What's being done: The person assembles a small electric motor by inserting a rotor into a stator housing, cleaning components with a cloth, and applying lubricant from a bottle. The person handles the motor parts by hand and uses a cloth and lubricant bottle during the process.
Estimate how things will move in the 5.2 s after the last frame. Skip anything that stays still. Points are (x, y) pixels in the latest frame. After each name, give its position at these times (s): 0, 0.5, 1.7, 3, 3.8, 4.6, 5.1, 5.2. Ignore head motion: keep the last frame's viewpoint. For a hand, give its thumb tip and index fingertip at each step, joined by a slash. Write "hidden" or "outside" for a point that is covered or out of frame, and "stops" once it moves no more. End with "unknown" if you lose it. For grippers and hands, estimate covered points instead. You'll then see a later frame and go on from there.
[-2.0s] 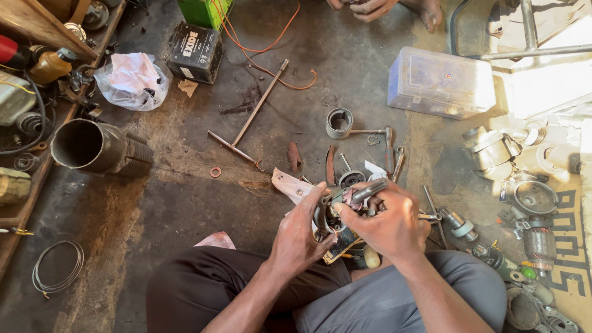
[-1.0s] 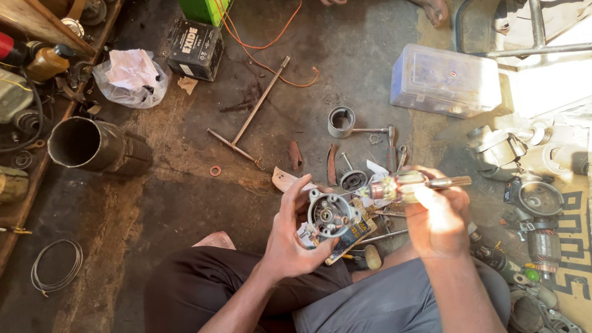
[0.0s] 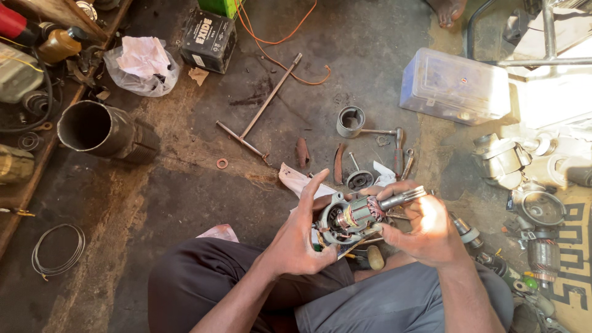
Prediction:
round silver motor housing: (339, 222) (339, 227) (324, 217) (329, 241) (326, 239) (328, 236) stops
left hand: (333, 251)/(324, 168) (332, 254)/(328, 174) (319, 245)/(312, 165) (311, 267)/(322, 169) (314, 268)/(329, 172) (315, 266)/(330, 172) stops
right hand: (381, 231)/(382, 198) (383, 237)/(376, 212) (360, 221)/(358, 179) (378, 276)/(340, 243) (384, 257)/(345, 230) (391, 261)/(343, 224) (396, 263)/(355, 230) (394, 266)/(346, 217)

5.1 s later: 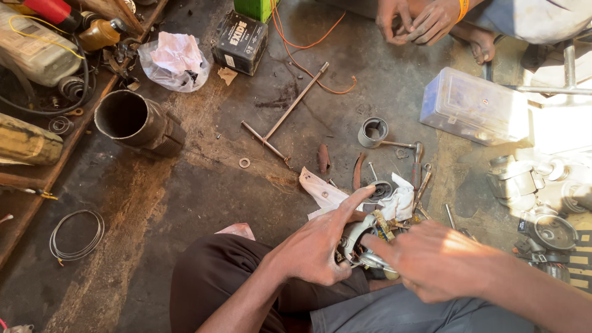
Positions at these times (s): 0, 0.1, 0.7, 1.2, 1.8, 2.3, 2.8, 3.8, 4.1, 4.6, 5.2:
round silver motor housing: (361, 241) (359, 239) (361, 223) (358, 223) (357, 225) (332, 197) (323, 184) (274, 163) (204, 148) (215, 145) (244, 144)
small amber oil bottle with dark cap: (99, 35) (99, 35) (99, 35) (99, 35) (99, 35) (99, 35) (99, 35) (99, 35) (99, 35) (122, 27) hidden
left hand: (343, 269)/(367, 182) (344, 266)/(364, 179) (350, 248)/(352, 171) (350, 247)/(354, 176) (347, 249)/(353, 178) (334, 215)/(303, 145) (329, 203)/(290, 133) (286, 188)/(221, 128) (226, 153)/(150, 150) (231, 150)/(166, 149) (264, 164)/(186, 122)
right hand: (418, 275)/(376, 239) (416, 277)/(370, 225) (411, 331)/(390, 247) (362, 303)/(359, 229) (362, 298)/(354, 230) (450, 236)/(440, 207) (399, 204)/(404, 196) (351, 142)/(357, 128) (183, 61)/(190, 47) (141, 24)/(150, 11) (293, 204)/(296, 178)

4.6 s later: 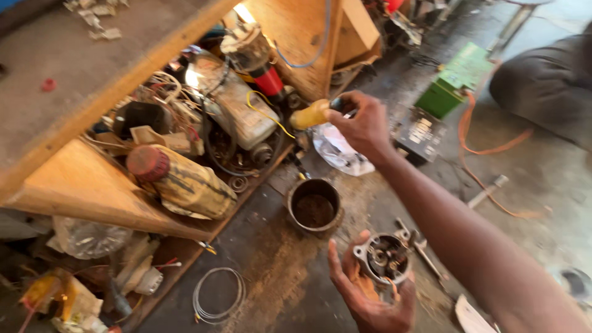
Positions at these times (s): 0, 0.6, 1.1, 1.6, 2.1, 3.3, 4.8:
round silver motor housing: (386, 258) (448, 289) (476, 308) outside outside outside outside
small amber oil bottle with dark cap: (314, 114) hidden hidden outside outside outside outside
left hand: (404, 271)/(328, 241) (460, 314)/(390, 247) (481, 330)/(432, 256) outside/(544, 306) outside/(561, 318) outside/(562, 318) outside/(565, 320)
right hand: (328, 112)/(337, 101) (425, 327)/(434, 297) (413, 323)/(427, 293) outside outside outside outside

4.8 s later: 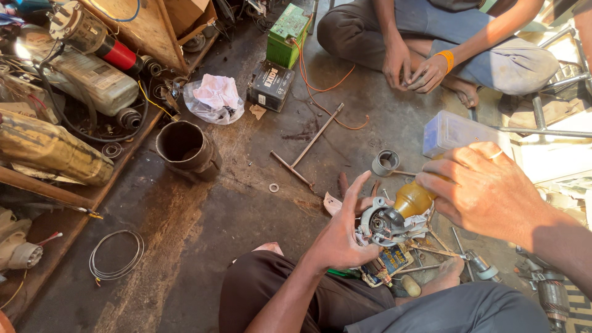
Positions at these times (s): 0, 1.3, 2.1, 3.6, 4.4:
round silver motor housing: (382, 225) (344, 202) (388, 241) (412, 247) (401, 246)
small amber oil bottle with dark cap: (413, 199) hidden (310, 222) stops
small white cloth: (416, 227) (416, 227) (413, 233) (430, 227) (430, 227)
left hand: (378, 248)/(367, 172) (347, 223)/(309, 154) (380, 264)/(368, 190) (399, 262)/(416, 247) (387, 265)/(400, 248)
right hand: (436, 205)/(419, 175) (407, 242)/(400, 224) (423, 233)/(417, 223) (404, 270)/(429, 244) (415, 295)/(419, 269)

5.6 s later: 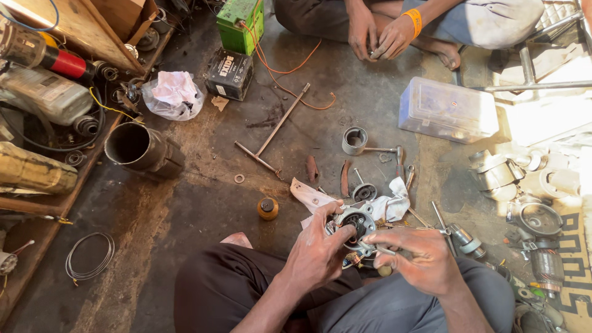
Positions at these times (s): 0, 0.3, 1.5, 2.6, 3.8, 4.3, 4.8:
round silver motor housing: (355, 228) (356, 228) (353, 227) (352, 228) (358, 225) (392, 212) (379, 237)
left hand: (343, 251)/(352, 230) (343, 251)/(353, 231) (339, 253)/(350, 230) (342, 254)/(349, 229) (354, 247)/(340, 203) (310, 247)/(309, 233) (326, 243)/(324, 231)
right hand: (381, 256)/(373, 239) (399, 247)/(381, 236) (369, 256)/(367, 246) (362, 257)/(364, 242) (354, 260)/(369, 194) (382, 236)/(400, 186) (378, 265)/(377, 203)

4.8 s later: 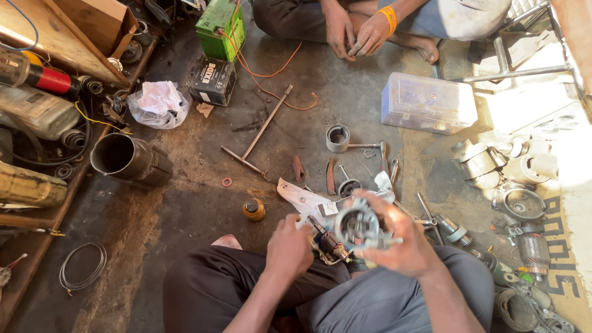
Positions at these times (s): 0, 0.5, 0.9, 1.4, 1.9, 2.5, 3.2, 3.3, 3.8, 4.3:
round silver motor housing: (359, 228) (344, 261) (307, 232) (247, 214) (271, 222) (311, 221) stops
small thin metal tool: hidden hidden hidden hidden (317, 189) (335, 228) (328, 224) (329, 225) (334, 227) (335, 231)
left hand: (314, 237)/(312, 226) (308, 224)/(355, 234) (281, 219)/(308, 198) (221, 209)/(238, 184) (240, 207)/(262, 189) (281, 209)/(304, 197) (277, 209)/(308, 196) stops
right hand: (358, 255)/(356, 195) (361, 275)/(337, 215) (360, 219)/(359, 197) (275, 205)/(276, 201) (313, 195)/(313, 187) (335, 231)/(334, 219) (320, 228)/(324, 218) (320, 227)/(324, 218) (322, 228)/(324, 219) (324, 231)/(322, 217)

